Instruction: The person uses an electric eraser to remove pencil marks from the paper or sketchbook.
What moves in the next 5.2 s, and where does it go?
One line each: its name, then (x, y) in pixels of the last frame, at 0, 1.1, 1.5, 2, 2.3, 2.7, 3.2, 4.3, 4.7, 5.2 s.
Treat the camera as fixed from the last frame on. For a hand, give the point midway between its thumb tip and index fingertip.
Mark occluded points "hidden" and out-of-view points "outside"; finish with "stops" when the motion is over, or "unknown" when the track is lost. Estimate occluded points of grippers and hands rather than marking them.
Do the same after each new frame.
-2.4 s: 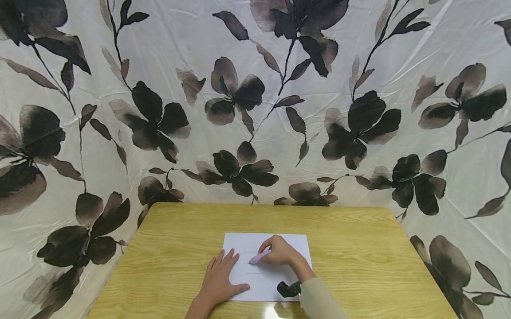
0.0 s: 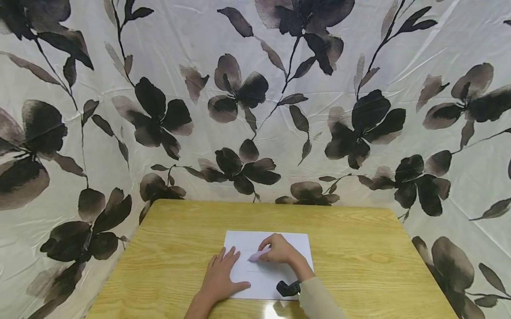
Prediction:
lilac electric eraser: (259, 254) (266, 255) (274, 258) (291, 268) (290, 273) (288, 274) stops
right hand: (252, 254) (258, 254) (267, 257) (280, 266) (280, 272) stops

